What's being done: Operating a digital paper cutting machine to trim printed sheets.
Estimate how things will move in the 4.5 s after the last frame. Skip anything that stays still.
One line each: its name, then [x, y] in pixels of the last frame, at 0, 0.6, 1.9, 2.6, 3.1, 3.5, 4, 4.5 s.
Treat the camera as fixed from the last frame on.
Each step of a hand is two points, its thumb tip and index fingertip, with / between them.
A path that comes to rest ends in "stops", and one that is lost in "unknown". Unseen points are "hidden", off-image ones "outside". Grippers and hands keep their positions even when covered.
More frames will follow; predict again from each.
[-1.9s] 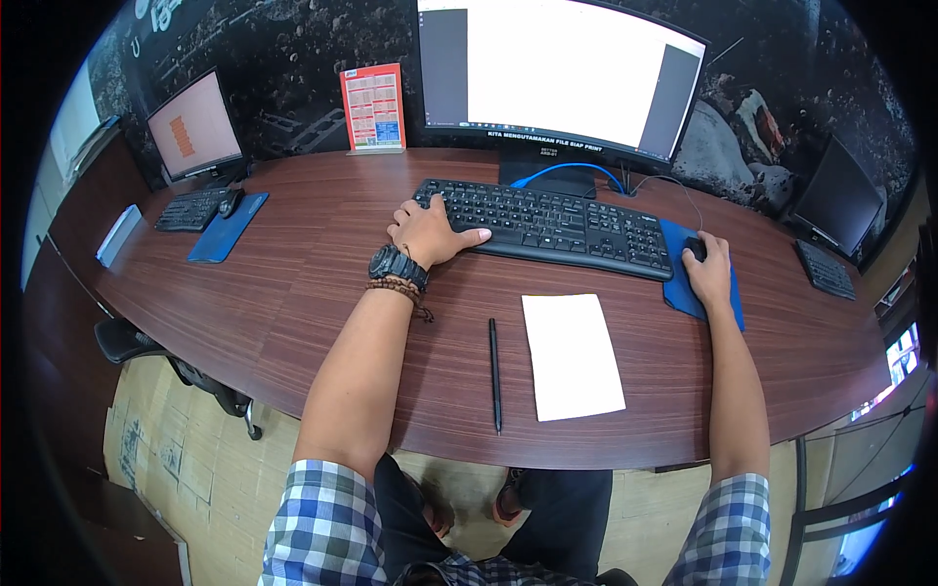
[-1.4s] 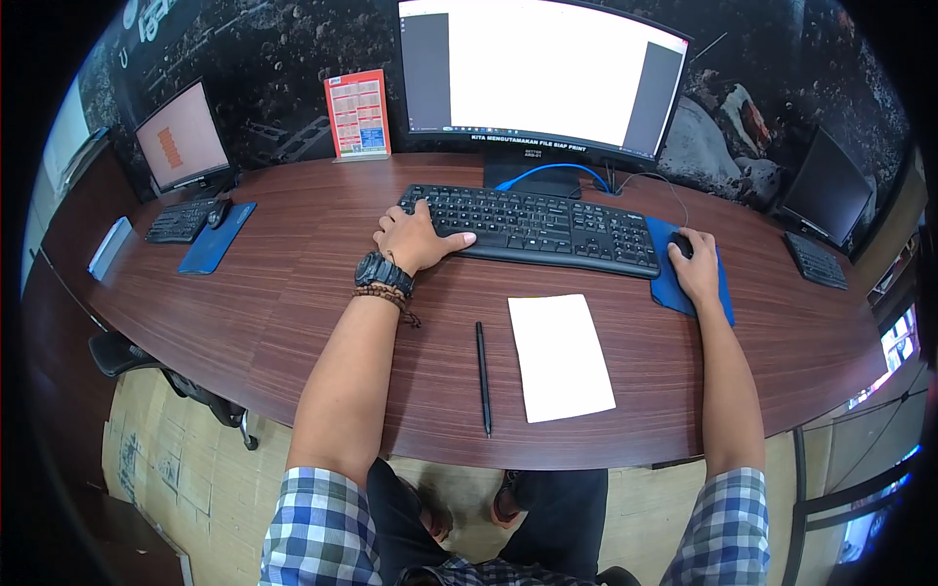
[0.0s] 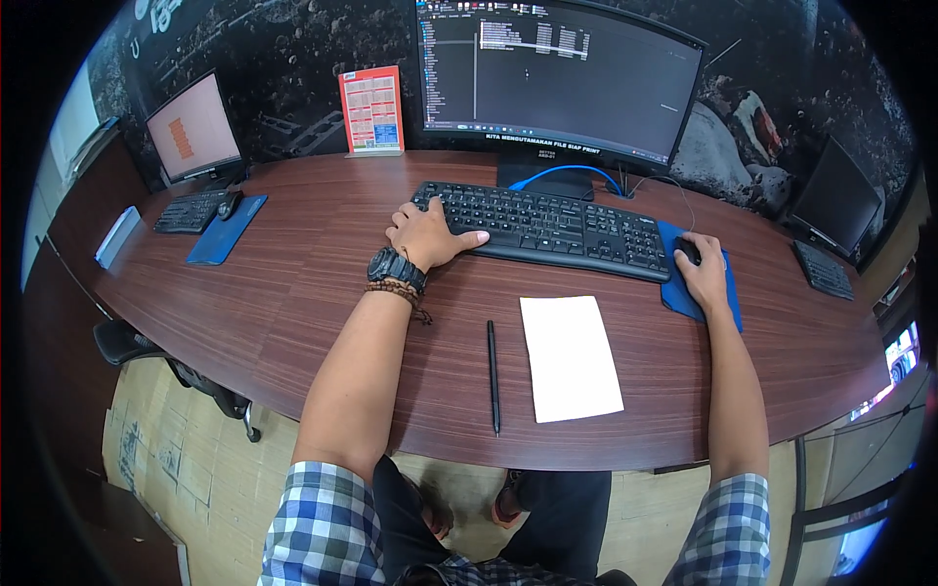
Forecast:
right hand: [680, 255]/[686, 237] [677, 252]/[683, 235] [681, 252]/[689, 236] [685, 250]/[696, 235] [683, 252]/[693, 236] [687, 241]/[699, 221] [648, 274]/[662, 294] [650, 295]/[660, 321]

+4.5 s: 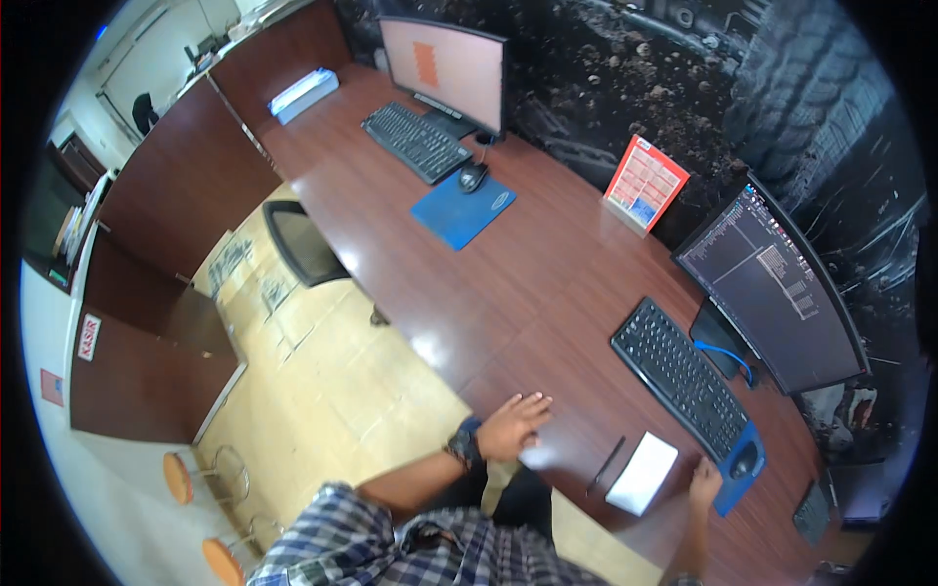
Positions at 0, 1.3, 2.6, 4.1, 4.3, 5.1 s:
brown wooden swing door panel: [217, 154] [217, 154] [230, 128] hidden hidden hidden
brown wooden swing door panel: [151, 220] [151, 220] [135, 265] hidden hidden hidden
left hand: [542, 441]/[550, 412] [227, 341]/[227, 342] [204, 228]/[203, 233] [171, 239]/[171, 243] [168, 237]/[168, 240] [168, 217]/[169, 223]
right hand: [706, 458]/[699, 472] [275, 294]/[282, 291] [204, 133]/[203, 129] [224, 185]/[232, 184] [217, 186]/[225, 184] [214, 183]/[220, 183]

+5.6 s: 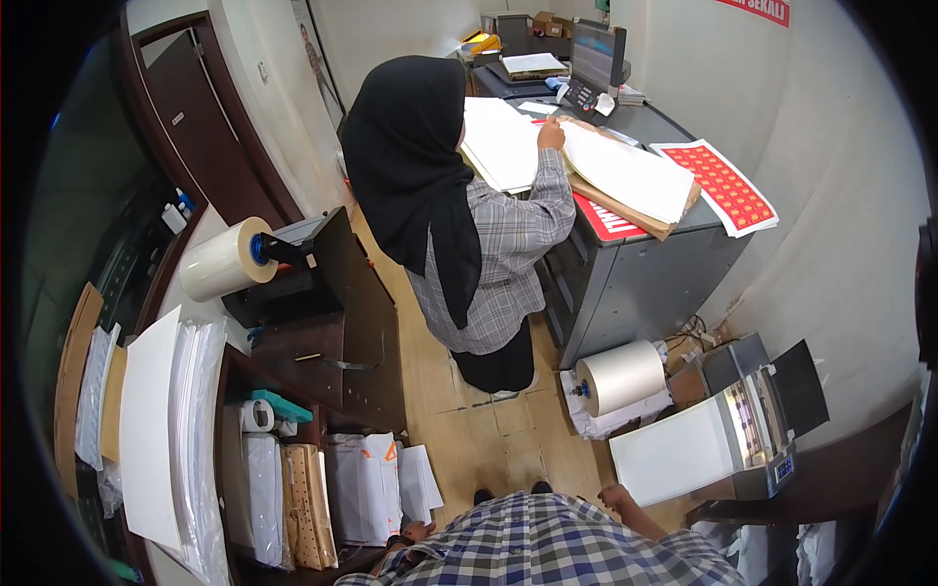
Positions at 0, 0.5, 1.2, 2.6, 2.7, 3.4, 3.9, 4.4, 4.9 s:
left hand: [437, 519]/[427, 523] [444, 521]/[425, 515] [457, 535]/[444, 543] [412, 469]/[404, 472] [416, 475]/[412, 471] [461, 412]/[447, 411] [479, 382]/[462, 379] [500, 177]/[471, 169] [427, 51]/[440, 51]
right hand: [594, 497]/[595, 498] [598, 509]/[588, 501] [591, 482]/[591, 487] [531, 395]/[532, 391] [544, 401]/[546, 397] [609, 383]/[607, 382] [656, 238]/[671, 221] stops

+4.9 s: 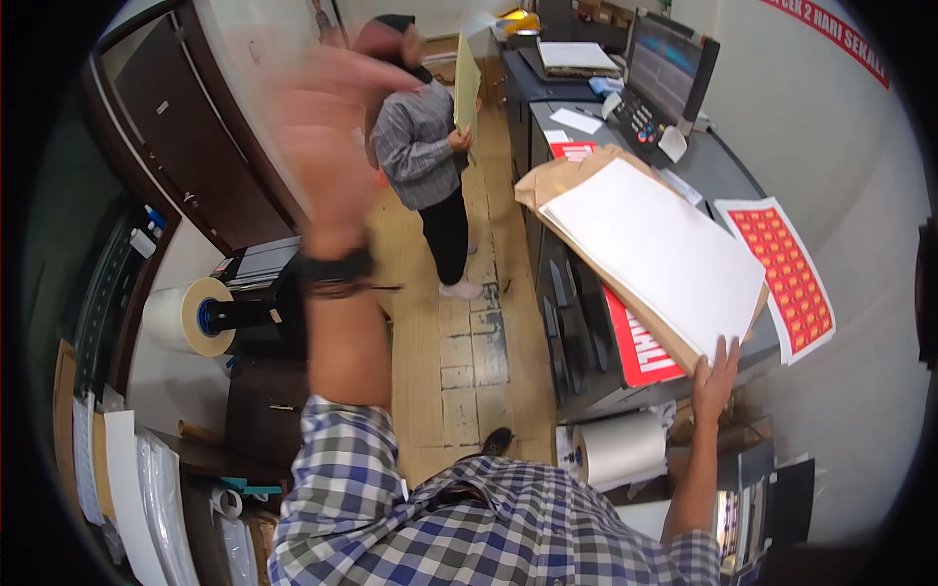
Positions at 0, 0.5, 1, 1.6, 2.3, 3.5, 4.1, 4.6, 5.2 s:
left hand: [333, 88]/[375, 75] [110, 256]/[48, 263] [473, 417]/[464, 386] [535, 243]/[534, 225] [565, 187]/[568, 203] [465, 385]/[453, 395] [450, 432]/[442, 432] [446, 455]/[434, 453] [453, 443]/[443, 446]
right hand: [706, 360]/[723, 338] [702, 359]/[720, 336] [702, 398]/[732, 385] [732, 361]/[750, 360] [740, 346]/[734, 354] [700, 370]/[719, 354] [624, 354]/[625, 365] stops

